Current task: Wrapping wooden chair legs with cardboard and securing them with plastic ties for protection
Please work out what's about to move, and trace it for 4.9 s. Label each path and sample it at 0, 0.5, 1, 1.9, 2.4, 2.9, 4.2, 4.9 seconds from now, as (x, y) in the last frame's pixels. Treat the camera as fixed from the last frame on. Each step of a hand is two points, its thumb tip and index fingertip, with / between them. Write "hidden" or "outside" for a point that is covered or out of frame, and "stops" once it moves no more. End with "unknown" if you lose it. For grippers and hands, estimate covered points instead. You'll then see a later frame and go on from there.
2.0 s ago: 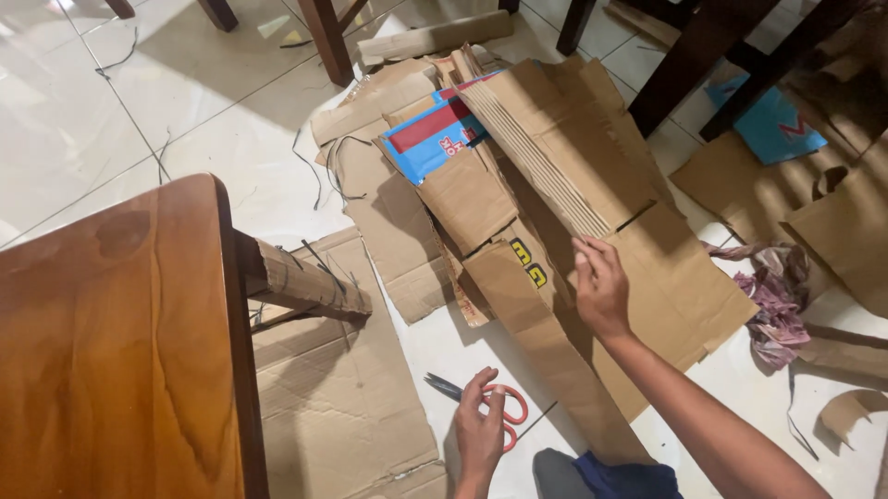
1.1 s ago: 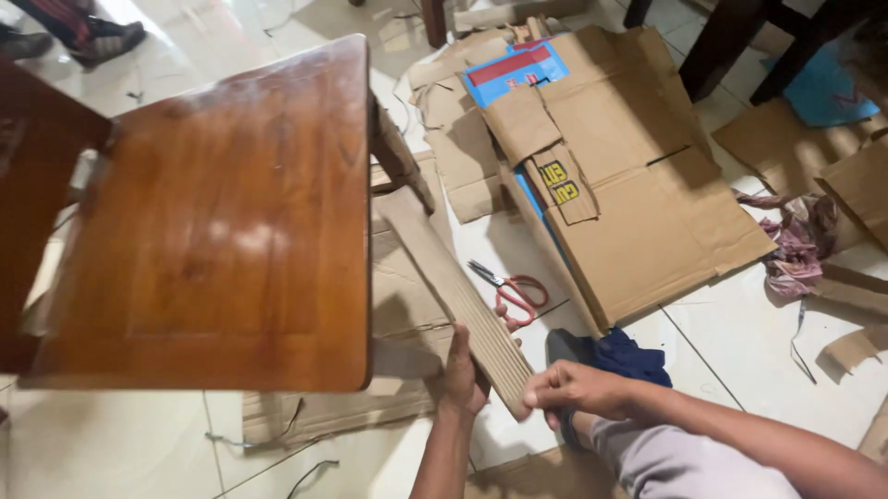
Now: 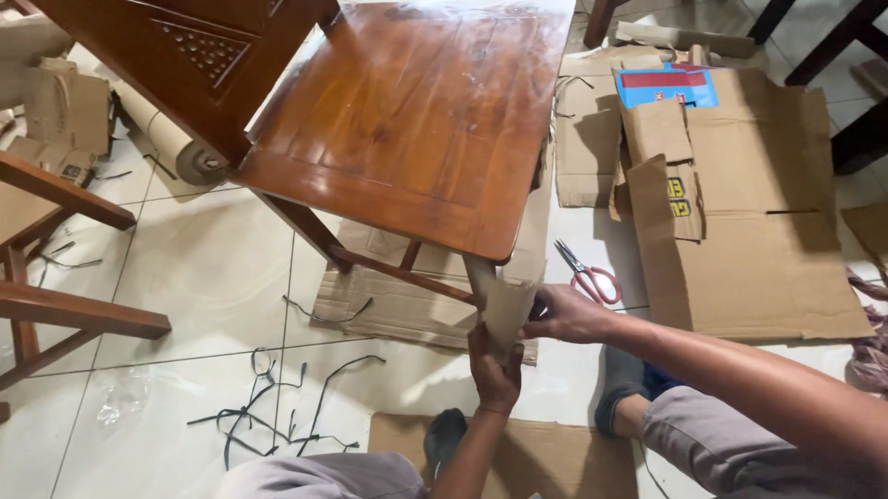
corrugated cardboard strip: (505, 312) (479, 286) stops
left hand: (531, 347)/(492, 317) (492, 300)/(463, 279) (518, 293)/(473, 265) (511, 290)/(483, 279) (510, 300)/(474, 272) (512, 303)/(470, 276) (453, 346)/(445, 317) (403, 366)/(395, 350)
right hand: (520, 335)/(521, 318) (485, 299)/(506, 266) (480, 296)/(496, 266) (486, 303)/(503, 287) (490, 304)/(499, 273) (492, 304)/(502, 272) (514, 374)/(516, 354) (457, 389)/(458, 366)

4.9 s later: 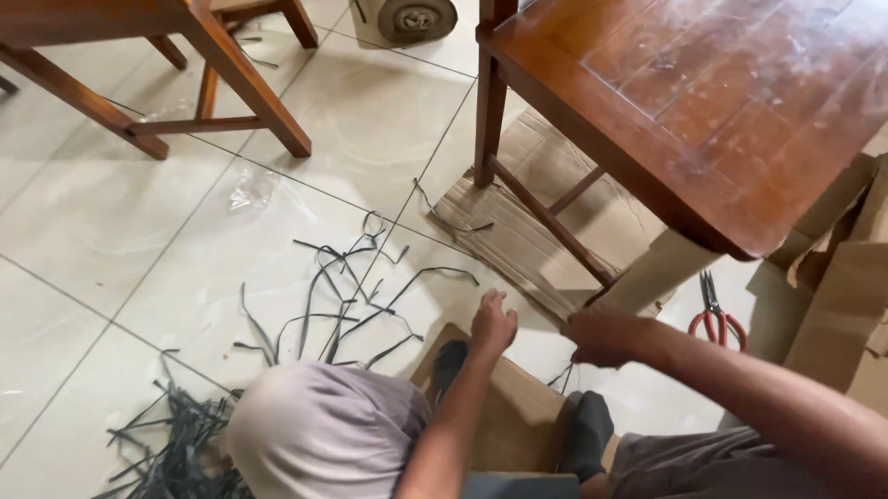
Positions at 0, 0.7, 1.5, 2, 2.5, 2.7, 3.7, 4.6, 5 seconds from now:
corrugated cardboard strip: (649, 277) (649, 277) (649, 277) (636, 281) (632, 269) (633, 266) (640, 264) (653, 271) (660, 271)
black plastic tie: (448, 225) (446, 218) (617, 305) (727, 296) (768, 285) (735, 280) hidden (654, 238) (660, 244)
left hand: (510, 313)/(505, 296) (458, 259)/(469, 233) (598, 276)/(597, 269) (660, 290)/(627, 254) (674, 287)/(633, 247) (678, 278)/(640, 238) (661, 290)/(656, 245) (640, 232)/(639, 229) (633, 242)/(631, 252)
right hand: (575, 365)/(581, 344) (560, 342)/(550, 310) (614, 319)/(614, 295) (745, 340)/(729, 316) (739, 274)/(733, 253) (703, 269)/(699, 256) (658, 269)/(672, 248) (646, 252)/(671, 245) (647, 252)/(671, 249)

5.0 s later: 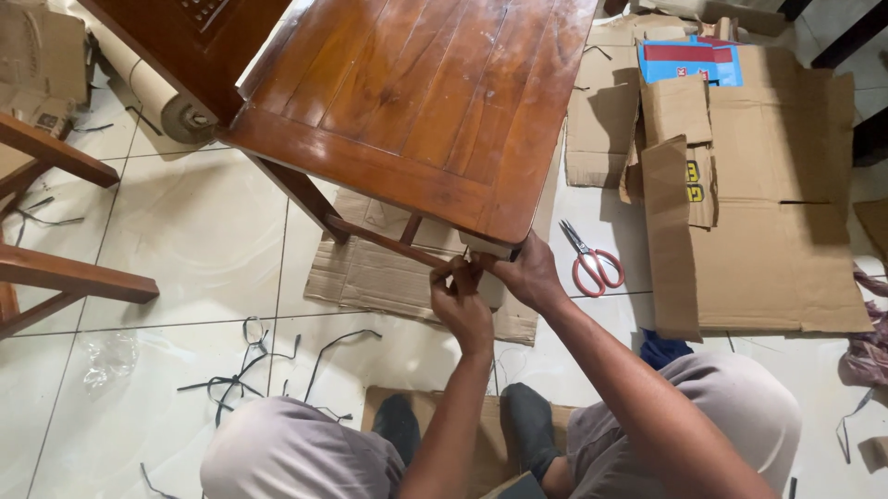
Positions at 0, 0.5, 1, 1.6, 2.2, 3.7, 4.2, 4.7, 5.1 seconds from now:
corrugated cardboard strip: (490, 273) (491, 263) (491, 254) stops
black plastic tie: (472, 256) (480, 255) (494, 257) (498, 259) (503, 259) stops
left hand: (457, 259)/(463, 266) (482, 269)/(482, 268) (495, 267)/(495, 271) (503, 270)/(503, 268) (506, 267)/(503, 267) (513, 273)/(507, 273) (514, 277)/(505, 280) (517, 278)/(508, 274) (521, 277)/(510, 268)
right hand: (470, 264)/(492, 247) (479, 262)/(494, 229) (520, 246)/(509, 236) (512, 252)/(513, 254) (512, 274)/(507, 269) (507, 268)/(513, 257) (502, 274)/(508, 275) (508, 274)/(515, 276) (509, 278)/(513, 279)

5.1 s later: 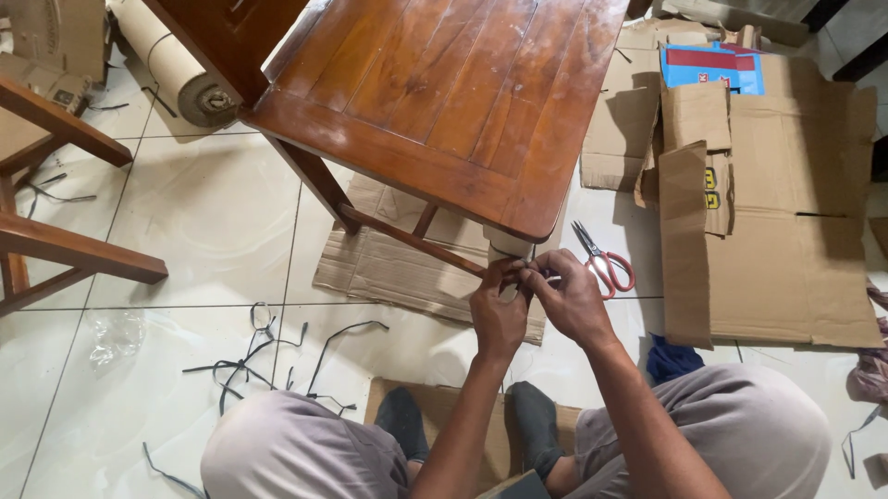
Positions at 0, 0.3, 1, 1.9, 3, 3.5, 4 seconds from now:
left hand: (535, 275)/(524, 266) (517, 274)/(516, 267) (515, 280)/(513, 284) (513, 263)/(510, 269) (520, 275)/(515, 272) (516, 272)/(518, 283) (519, 269)/(525, 277)
right hand: (523, 276)/(527, 277) (532, 268)/(535, 271) (530, 265)/(524, 259) (522, 270)/(522, 266) (524, 277)/(520, 270) (540, 271)/(534, 269) (541, 251)/(546, 253)

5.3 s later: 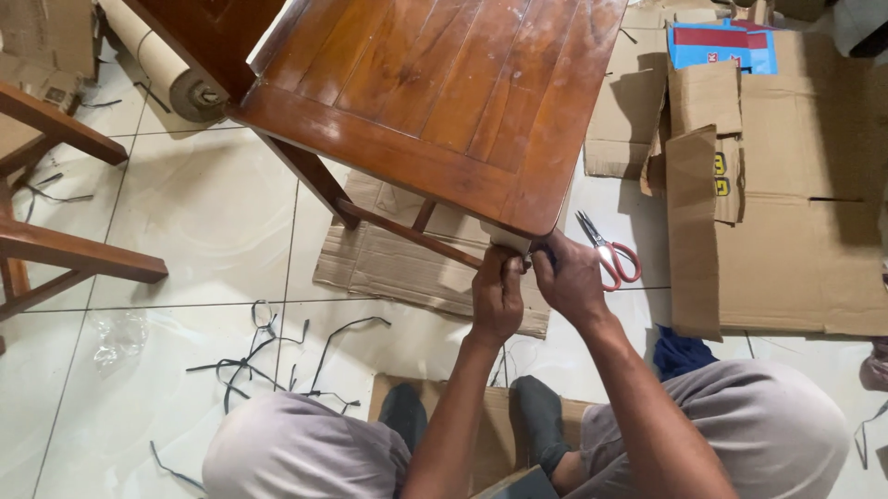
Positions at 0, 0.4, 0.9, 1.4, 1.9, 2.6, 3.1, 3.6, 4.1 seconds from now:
left hand: (513, 257)/(520, 266) (501, 260)/(513, 260) (509, 266)/(516, 259) (517, 272)/(521, 274) (523, 272)/(525, 279) (509, 252)/(524, 248) (510, 245)/(512, 248) stops
right hand: (537, 251)/(538, 255) (538, 256)/(527, 251) (529, 262)/(529, 256) (523, 265)/(519, 256) (520, 273)/(516, 259) (518, 265)/(514, 253) (517, 261)/(518, 250) (518, 255)/(529, 255) (516, 254)/(517, 242)

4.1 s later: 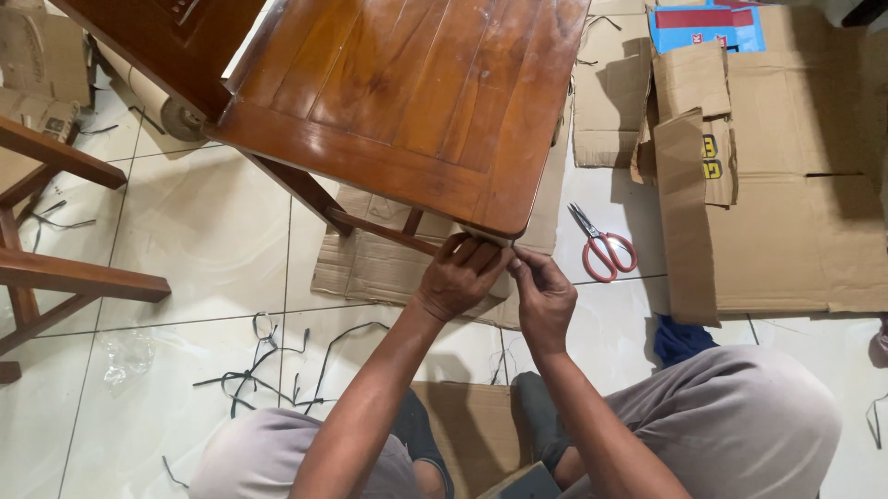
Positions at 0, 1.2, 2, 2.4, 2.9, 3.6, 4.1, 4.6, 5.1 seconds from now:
left hand: (509, 252)/(505, 252) (503, 256)/(498, 257) (503, 255)/(499, 256) (501, 255)/(496, 256) (501, 256)/(497, 257) (513, 267)/(515, 274) (516, 259)/(517, 264) (496, 280)/(494, 275) (441, 326)/(436, 321)
right hand: (514, 261)/(515, 249) (508, 267)/(504, 260) (520, 261)/(514, 263) (521, 266)/(516, 269) (522, 280)/(515, 285) (523, 281)/(520, 287) (518, 283)/(514, 287) (547, 275)/(544, 277) (518, 299)/(520, 300)

